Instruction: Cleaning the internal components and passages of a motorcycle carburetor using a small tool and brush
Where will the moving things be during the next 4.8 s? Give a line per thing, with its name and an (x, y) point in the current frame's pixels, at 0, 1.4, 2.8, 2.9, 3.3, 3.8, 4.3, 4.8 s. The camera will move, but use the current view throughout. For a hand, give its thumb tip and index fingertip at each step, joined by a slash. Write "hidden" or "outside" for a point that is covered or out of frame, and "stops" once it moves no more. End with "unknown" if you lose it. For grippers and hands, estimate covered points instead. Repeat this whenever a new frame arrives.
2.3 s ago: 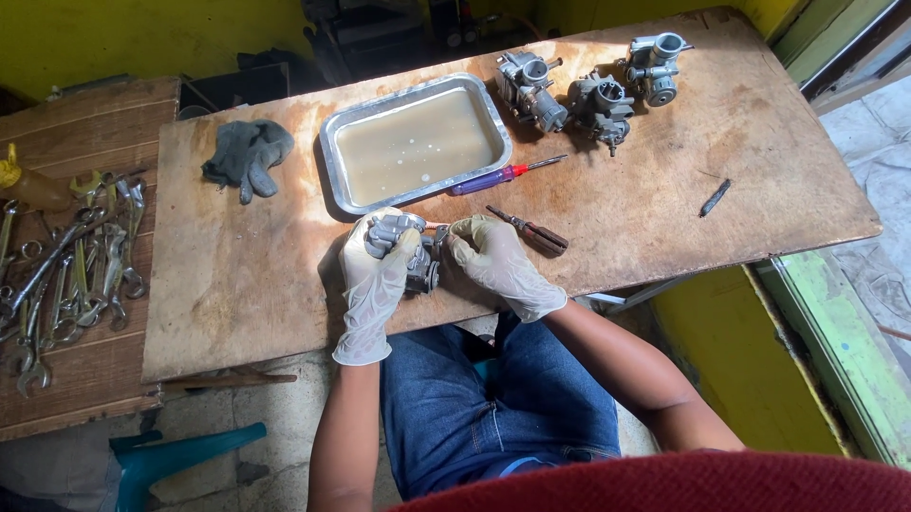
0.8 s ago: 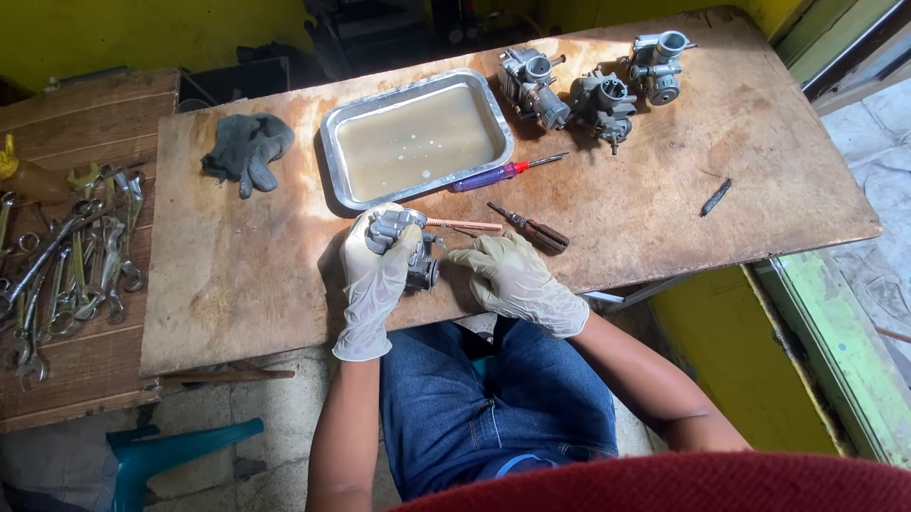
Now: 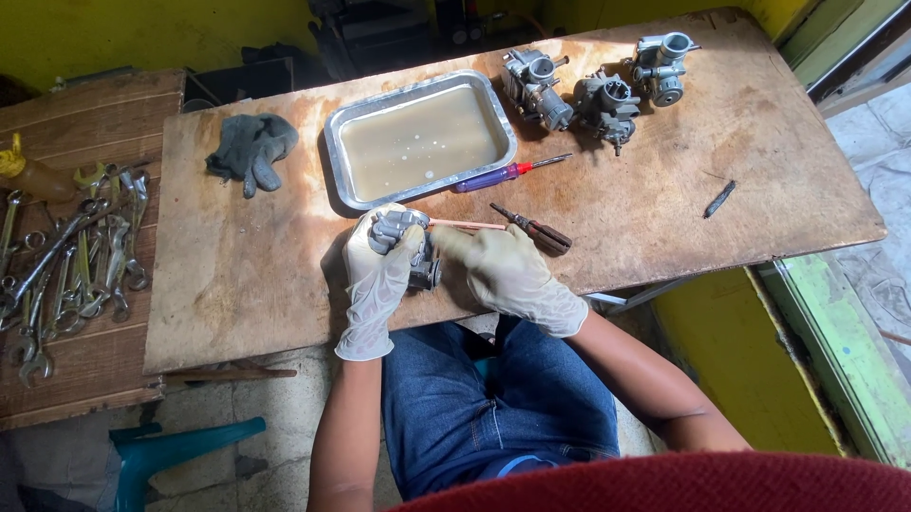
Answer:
right hand: (472, 266)/(440, 237) (447, 244)/(448, 240) (457, 244)/(451, 236) (447, 246)/(447, 244) (446, 244)/(445, 239) (458, 259)/(447, 260) (447, 243)/(446, 238) (446, 255)/(450, 240)

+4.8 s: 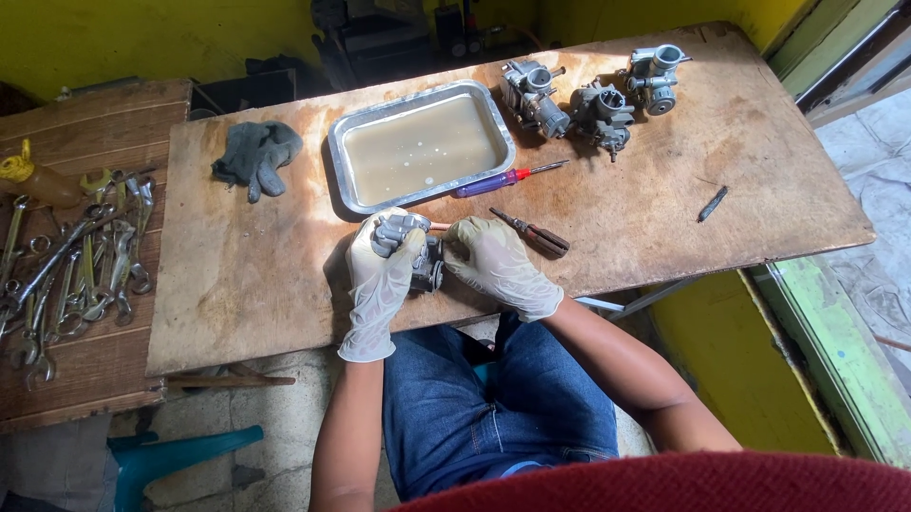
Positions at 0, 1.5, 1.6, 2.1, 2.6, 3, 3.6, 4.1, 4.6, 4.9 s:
brown-handled screwdriver: (531, 233) (488, 252) (488, 252) (467, 242) (458, 243) (490, 247) hidden hidden (470, 249) hidden
right hand: (446, 258)/(450, 244) (490, 262)/(495, 248) (489, 267)/(494, 249) (473, 261)/(486, 251) (470, 260)/(476, 253) (462, 271)/(469, 252) (453, 254)/(453, 248) (449, 253)/(446, 244) (465, 257)/(460, 247) (457, 254)/(450, 245)

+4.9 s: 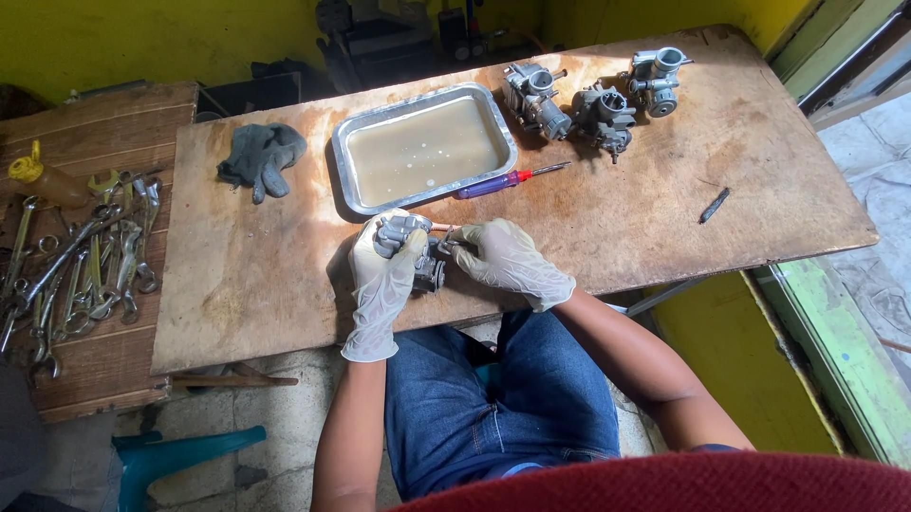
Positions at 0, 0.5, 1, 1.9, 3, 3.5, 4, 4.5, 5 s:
right hand: (458, 253)/(452, 245) (455, 255)/(453, 241) (456, 252)/(461, 248) (481, 263)/(474, 252) (464, 262)/(452, 250) (470, 248)/(460, 250) (472, 246)/(464, 243) (493, 230)/(485, 220) (478, 261)/(487, 256)

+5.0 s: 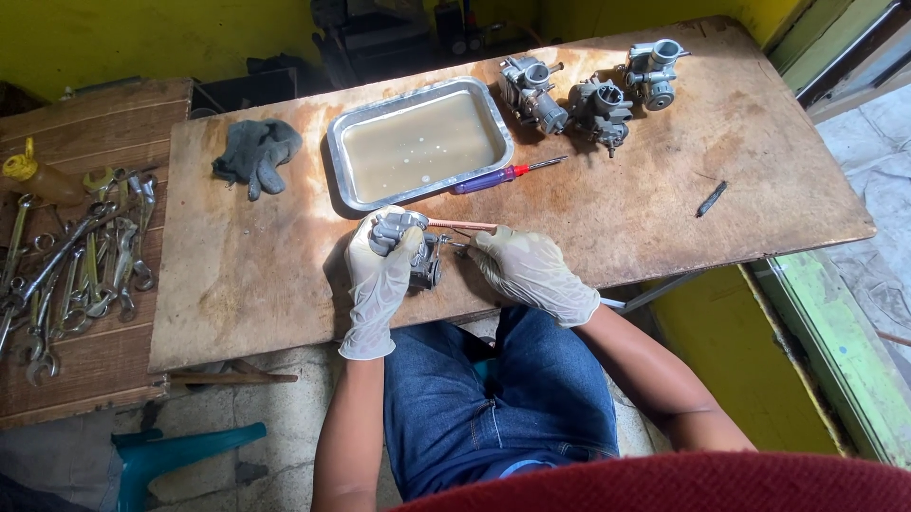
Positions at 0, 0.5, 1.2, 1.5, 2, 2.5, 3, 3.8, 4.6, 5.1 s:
brown-handled screwdriver: (467, 246) (465, 244) (465, 242) (465, 241) (461, 242) (492, 247) (512, 240) (546, 229) (538, 221) (538, 221)
right hand: (475, 256)/(483, 251) (477, 253)/(482, 248) (475, 253)/(485, 251) (464, 246)/(477, 239) (468, 243)/(477, 246) (464, 246)/(472, 246) (470, 251)/(474, 232) (506, 232)/(513, 191) (465, 258)/(468, 254) (453, 260)/(465, 252)

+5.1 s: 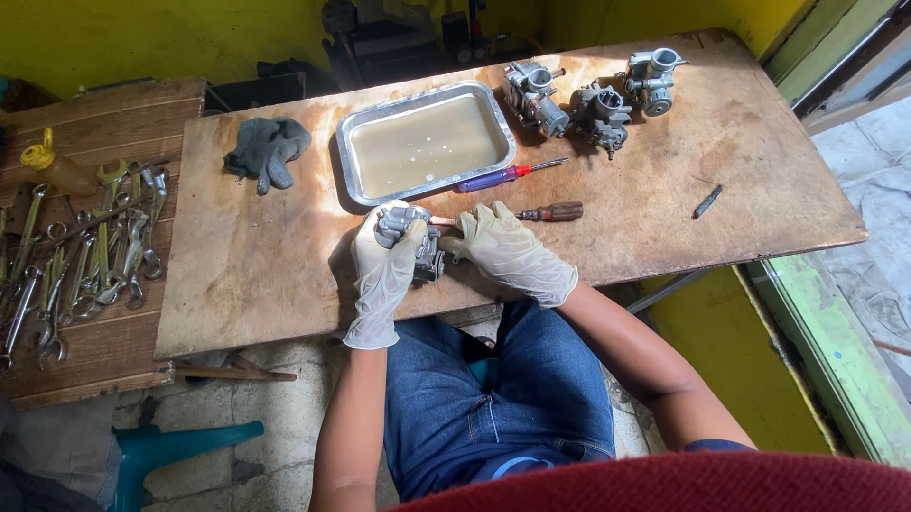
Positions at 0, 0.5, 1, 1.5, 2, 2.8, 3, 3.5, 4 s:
small metal carburetor fitting: (447, 245) hidden hidden hidden hidden (477, 217) (473, 192) (461, 131) (471, 136)
right hand: (455, 255)/(467, 247) (470, 259)/(478, 244) (481, 243)/(482, 226) (461, 267)/(463, 257) (460, 259)/(462, 249) (478, 242)/(481, 228) (466, 181)/(467, 165) (460, 143)/(455, 133) (472, 144)/(472, 144)

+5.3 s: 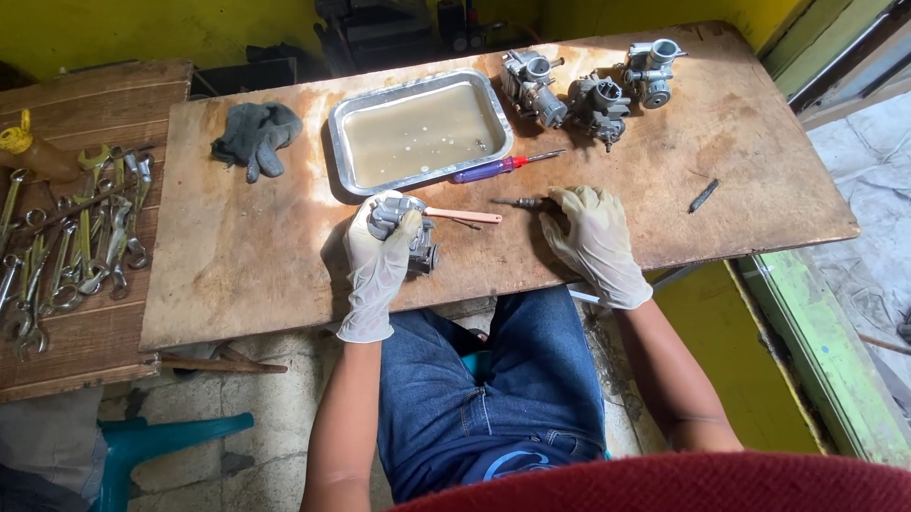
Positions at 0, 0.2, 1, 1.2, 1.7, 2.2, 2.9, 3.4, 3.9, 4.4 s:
grey metal carburetor: (404, 235) (405, 235) (405, 236) (403, 236) (399, 234) (404, 238) (404, 248) (415, 245) (428, 240) (403, 258)
left hand: (428, 212)/(413, 206) (427, 211)/(412, 208) (357, 217)/(369, 221) (362, 218)/(373, 221) (359, 229)/(369, 220) (331, 239)/(361, 214) (331, 288)/(358, 255) (315, 316)/(373, 271) (367, 303)/(398, 267) (359, 314)/(387, 282)
right hand: (547, 222)/(553, 195) (553, 222)/(555, 192) (550, 223)/(553, 193) (550, 224)/(552, 194) (551, 223)/(550, 189) (496, 252)/(494, 214) (429, 270)/(435, 207) (450, 260)/(434, 211) (461, 258)/(440, 222) (430, 299)/(416, 213)

